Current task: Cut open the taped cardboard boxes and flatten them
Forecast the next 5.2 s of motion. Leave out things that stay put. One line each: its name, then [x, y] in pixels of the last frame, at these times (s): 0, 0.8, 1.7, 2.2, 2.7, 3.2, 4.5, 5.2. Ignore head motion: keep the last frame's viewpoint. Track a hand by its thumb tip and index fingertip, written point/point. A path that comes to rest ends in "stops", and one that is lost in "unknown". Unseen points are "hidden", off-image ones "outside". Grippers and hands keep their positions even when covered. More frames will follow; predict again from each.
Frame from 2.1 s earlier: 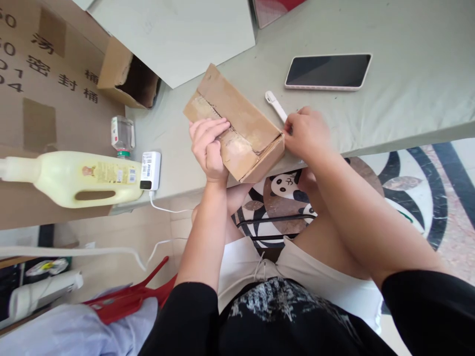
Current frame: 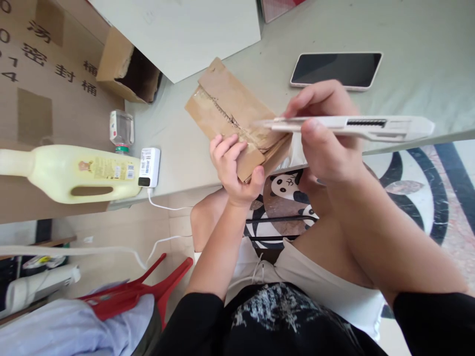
white utility knife: [349, 127] [330, 136] [339, 142] [363, 134] [335, 142] [325, 144] [344, 109] [310, 119]
left hand: [263, 171]/[248, 146] [261, 173]/[248, 149] [265, 178]/[254, 153] [261, 178]/[250, 152] [253, 176]/[251, 150] [246, 172]/[249, 150] [249, 165]/[220, 135] [197, 163]/[191, 140]
right hand: [299, 121]/[289, 113] [286, 118]/[281, 142] [301, 125]/[290, 146] [328, 108]/[297, 139] [287, 127]/[279, 142] [268, 134]/[274, 145] [348, 77]/[311, 92] [282, 110]/[282, 106]

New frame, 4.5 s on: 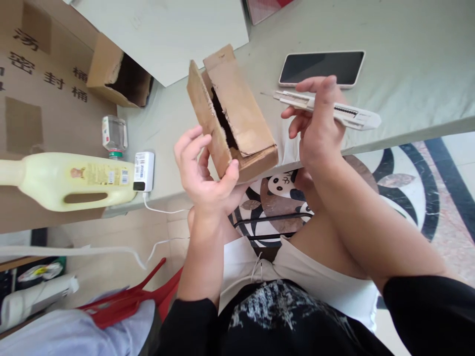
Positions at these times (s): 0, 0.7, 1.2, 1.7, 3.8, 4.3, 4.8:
small brown cardboard box: [232, 117] [219, 120] [210, 122] [215, 126] [208, 152] [204, 151] [198, 159]
white utility knife: [325, 108] [297, 118] [256, 147] stops
left hand: [239, 165]/[209, 138] [189, 166]/[181, 143] [176, 172]/[163, 162] [188, 171]/[189, 159] unknown
right hand: [327, 77]/[295, 92] [269, 111]/[270, 106] [274, 143]/[259, 126] [254, 149]/[249, 138] [260, 128]/[266, 146] [253, 131]/[258, 142] [257, 125]/[260, 126]

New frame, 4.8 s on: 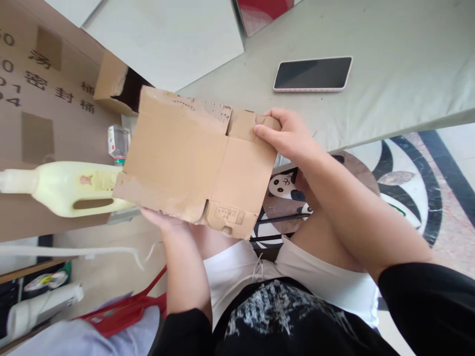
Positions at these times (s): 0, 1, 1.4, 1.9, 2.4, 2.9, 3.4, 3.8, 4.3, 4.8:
small brown cardboard box: [199, 163] [218, 88] outside hidden outside outside hidden hidden hidden hidden
brown cardboard box with torn flaps: [119, 85] [119, 85] [119, 85] [119, 85] [119, 85] [119, 85] [119, 85] [119, 85] [132, 96] [107, 73]
left hand: [124, 190]/[144, 163] [162, 126]/[176, 115] [160, 128]/[173, 118] [169, 117]/[184, 112] [166, 117]/[182, 113] [137, 139]/[151, 129] [139, 148]/[143, 141] [120, 163]/[121, 160] [118, 162]/[123, 159] [115, 166]/[119, 163]
right hand: [253, 129]/[256, 129] [239, 134]/[260, 151] [339, 104]/[362, 117] outside outside [201, 74]/[200, 72] unknown

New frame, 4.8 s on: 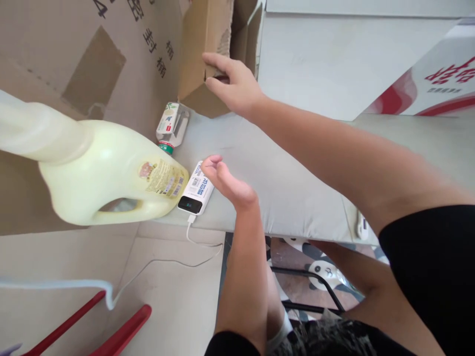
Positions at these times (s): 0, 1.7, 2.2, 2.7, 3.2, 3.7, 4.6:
brown cardboard box with torn flaps: [219, 54] [411, 192] [375, 191] [326, 198] [344, 191] [330, 201] [325, 201]
right hand: [214, 80]/[203, 56] outside [452, 274]/outside [425, 240]/outside [436, 220]/[457, 202] [428, 238]/[406, 222] [423, 239]/[396, 238]

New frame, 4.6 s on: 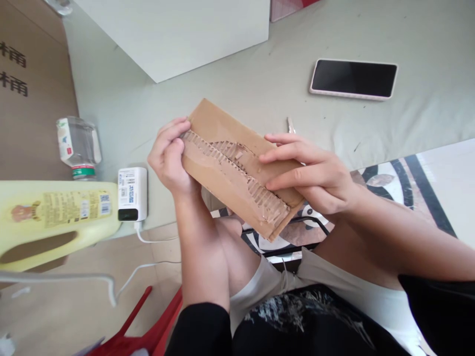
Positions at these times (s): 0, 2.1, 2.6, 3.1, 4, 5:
white utility knife: [291, 127] [291, 127] [291, 127] [291, 127] [291, 127] [296, 149]
brown cardboard box with torn flaps: [239, 168] [245, 68] [266, 91] [250, 116] [249, 125] [238, 129]
right hand: [297, 184]/[270, 194] [289, 174]/[281, 109] [313, 155]/[287, 113] [284, 166]/[270, 130] [291, 160]/[268, 129] [287, 147]/[285, 136]

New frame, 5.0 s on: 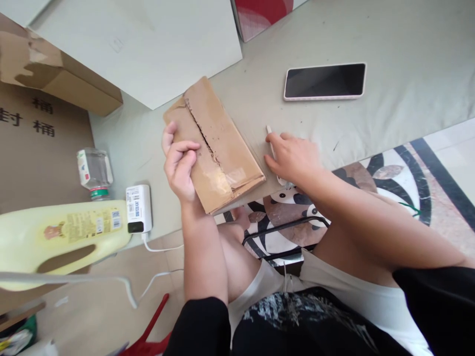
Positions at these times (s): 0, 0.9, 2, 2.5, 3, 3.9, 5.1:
white utility knife: [276, 156] [340, 126] [306, 136] [318, 110] [298, 136] [312, 155] [312, 156]
right hand: [267, 155]/[267, 144] [291, 128]/[301, 103] [266, 157]/[258, 163] [292, 131]/[272, 136] [269, 149]/[261, 144] [256, 156]/[256, 165] [257, 152]/[263, 166]

